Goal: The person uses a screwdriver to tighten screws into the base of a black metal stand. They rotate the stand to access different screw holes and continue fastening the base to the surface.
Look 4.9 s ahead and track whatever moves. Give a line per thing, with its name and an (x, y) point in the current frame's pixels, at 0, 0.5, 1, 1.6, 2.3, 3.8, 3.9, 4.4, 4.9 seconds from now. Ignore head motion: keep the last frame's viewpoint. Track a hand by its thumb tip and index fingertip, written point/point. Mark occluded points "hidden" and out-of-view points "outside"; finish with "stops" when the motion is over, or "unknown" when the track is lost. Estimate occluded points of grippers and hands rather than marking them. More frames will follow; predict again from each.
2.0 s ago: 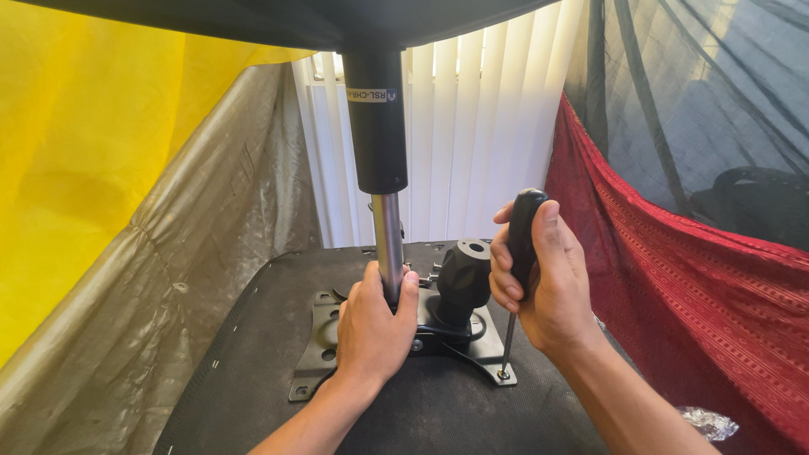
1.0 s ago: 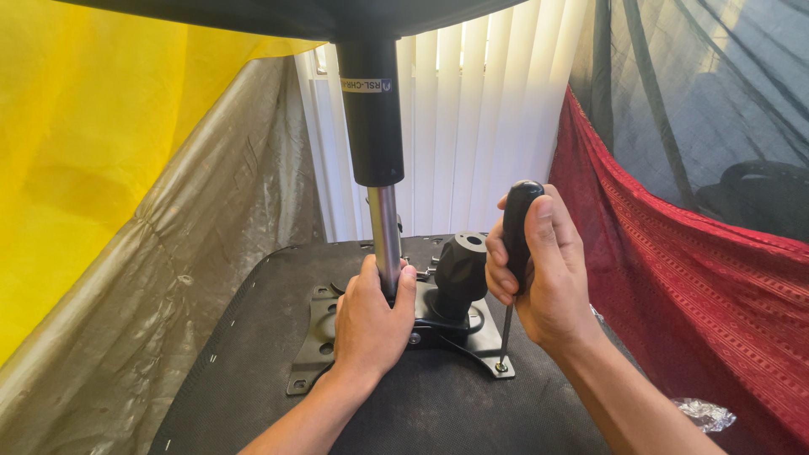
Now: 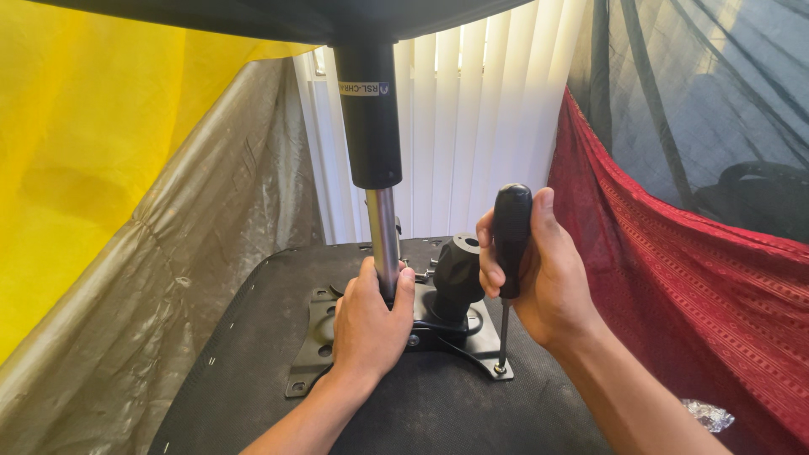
left hand: (409, 273)/(396, 273) (408, 274)/(396, 277) (473, 318)/(447, 340) (491, 371)/(491, 365) (494, 363)/(489, 360) (482, 365)/(485, 362) stops
right hand: (559, 195)/(489, 224) (566, 192)/(504, 216) (553, 191)/(495, 215) (548, 196)/(480, 215) (553, 195)/(481, 215) (557, 188)/(483, 219) (561, 186)/(484, 215) (549, 190)/(472, 217) (543, 192)/(472, 223)

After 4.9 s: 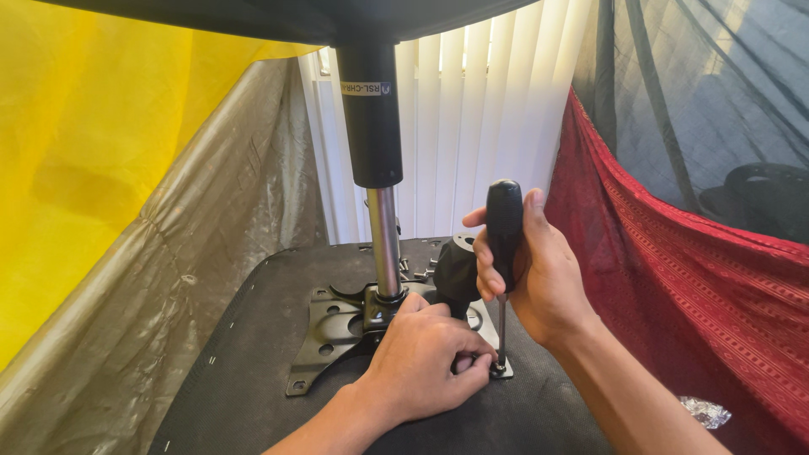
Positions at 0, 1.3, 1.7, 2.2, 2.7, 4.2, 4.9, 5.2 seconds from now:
black-handled screwdriver: (503, 263) (515, 262) (521, 260) (506, 266) stops
left hand: (485, 367)/(487, 363) (483, 369)/(488, 364) (480, 366)/(485, 364) (480, 370)/(488, 365) (476, 361)/(478, 361) (367, 253)/(401, 287) stops
right hand: (544, 193)/(473, 223) (560, 190)/(501, 216) (568, 192)/(512, 210) (545, 200)/(489, 224) (552, 200)/(497, 227) (543, 196)/(499, 222) (550, 198)/(494, 219) (554, 197)/(491, 212)

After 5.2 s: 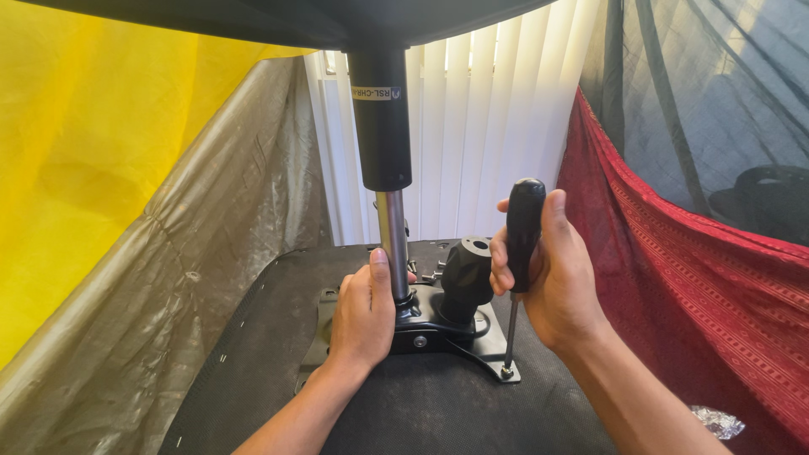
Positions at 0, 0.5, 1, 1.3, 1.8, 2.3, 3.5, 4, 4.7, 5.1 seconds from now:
left hand: (377, 251)/(410, 286) (377, 252)/(410, 286) (378, 251)/(411, 286) (378, 251)/(410, 284) (378, 251)/(411, 285) (378, 250)/(410, 284) (377, 251)/(409, 285) (377, 252)/(409, 287) (522, 383)/(499, 359) (515, 371)/(501, 364)
right hand: (567, 196)/(502, 211) (580, 197)/(497, 211) (576, 192)/(498, 216) (564, 195)/(511, 223) (556, 196)/(510, 224) (563, 195)/(506, 227) (571, 191)/(494, 216) (562, 194)/(488, 214) (535, 205)/(492, 214) (534, 205)/(490, 214)

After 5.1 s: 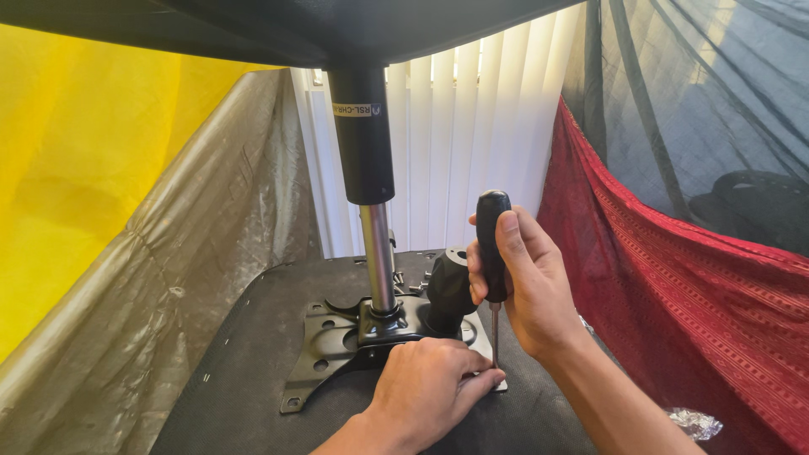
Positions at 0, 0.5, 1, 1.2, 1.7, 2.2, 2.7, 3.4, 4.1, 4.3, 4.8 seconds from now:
left hand: (501, 380)/(489, 374) (497, 380)/(490, 372) (496, 382)/(489, 375) (495, 380)/(489, 374) (494, 379)/(488, 370) (492, 394)/(488, 372) (472, 391)/(485, 370) (472, 390)/(486, 372) (489, 380)/(488, 370) stops
right hand: (514, 215)/(473, 224) (516, 217)/(471, 229) (527, 216)/(480, 229) (534, 207)/(463, 229) (533, 203)/(470, 231) (543, 200)/(478, 229) (529, 209)/(488, 215) (512, 217)/(491, 223) (500, 226)/(474, 223) (504, 222)/(476, 223) (514, 221)/(478, 223)

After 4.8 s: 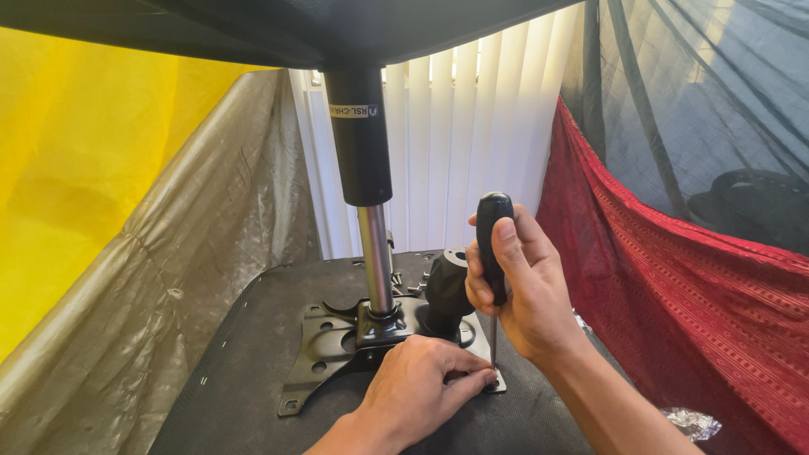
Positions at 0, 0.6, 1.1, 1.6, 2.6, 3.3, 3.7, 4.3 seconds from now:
black-handled screwdriver: (494, 274) (495, 274) (498, 278) (501, 272) (511, 274) (512, 274) (502, 273) (498, 272)
left hand: (489, 379)/(490, 370) (490, 382)/(491, 368) (486, 384)/(490, 366) (472, 383)/(483, 366) stops
right hand: (512, 222)/(476, 224) (511, 217)/(476, 228) (505, 224)/(483, 236) (525, 212)/(472, 234) (549, 209)/(489, 234) (547, 211)/(490, 236) (547, 205)/(485, 230) (539, 205)/(473, 239)

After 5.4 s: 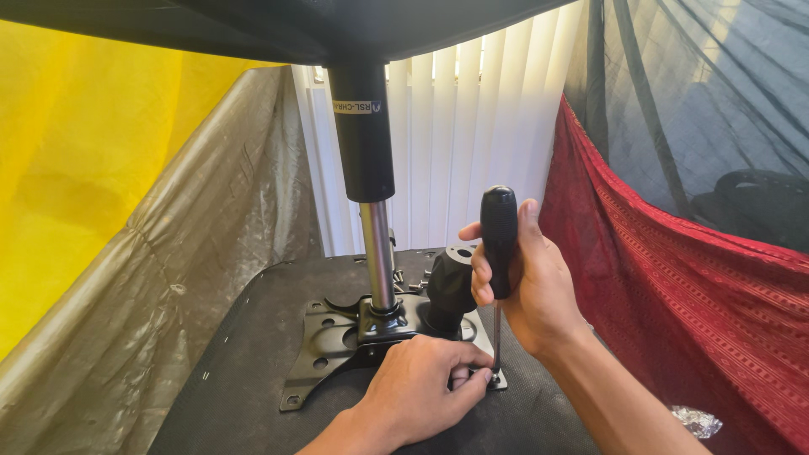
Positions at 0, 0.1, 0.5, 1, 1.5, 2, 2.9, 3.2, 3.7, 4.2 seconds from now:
black-handled screwdriver: (499, 269) (502, 269) (500, 268) (504, 267) (502, 265) (502, 264) (517, 265) stops
right hand: (539, 203)/(469, 237) (546, 203)/(469, 233) (539, 202)/(475, 234) (542, 201)/(487, 227) (542, 200)/(476, 225) (539, 197)/(468, 227) (569, 195)/(501, 228) (566, 197)/(497, 230) stops

